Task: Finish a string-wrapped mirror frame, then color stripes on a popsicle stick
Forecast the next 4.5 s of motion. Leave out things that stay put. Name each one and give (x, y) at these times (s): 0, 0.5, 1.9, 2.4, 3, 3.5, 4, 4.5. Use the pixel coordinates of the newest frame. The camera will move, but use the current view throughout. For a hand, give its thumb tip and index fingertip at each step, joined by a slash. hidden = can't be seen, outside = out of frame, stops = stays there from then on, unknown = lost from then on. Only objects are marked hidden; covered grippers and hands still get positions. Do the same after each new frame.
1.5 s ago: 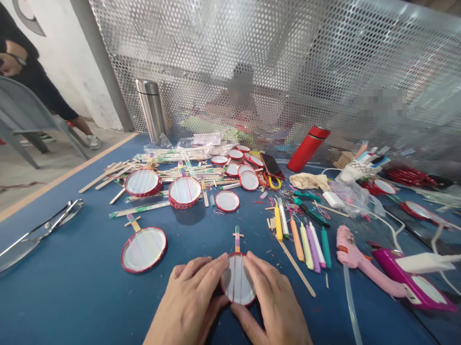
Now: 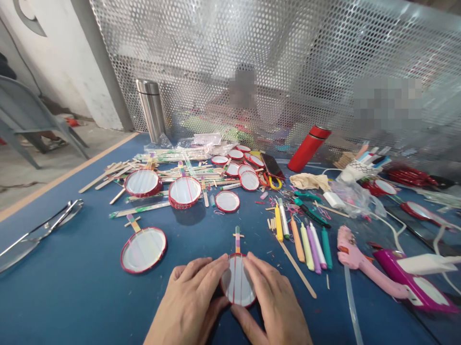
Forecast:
left hand: (221, 288)/(231, 261) (224, 285)/(230, 262) (220, 290)/(230, 260) (225, 290)/(229, 261) (218, 290)/(228, 262) (209, 284)/(219, 278) (228, 319)/(220, 335) (227, 309)/(226, 317)
right hand: (241, 297)/(244, 261) (242, 294)/(244, 260) (241, 295)/(244, 259) (244, 296)/(256, 254) (246, 290)/(251, 254) (278, 288)/(266, 280) (297, 289)/(283, 287) (278, 295)/(268, 286)

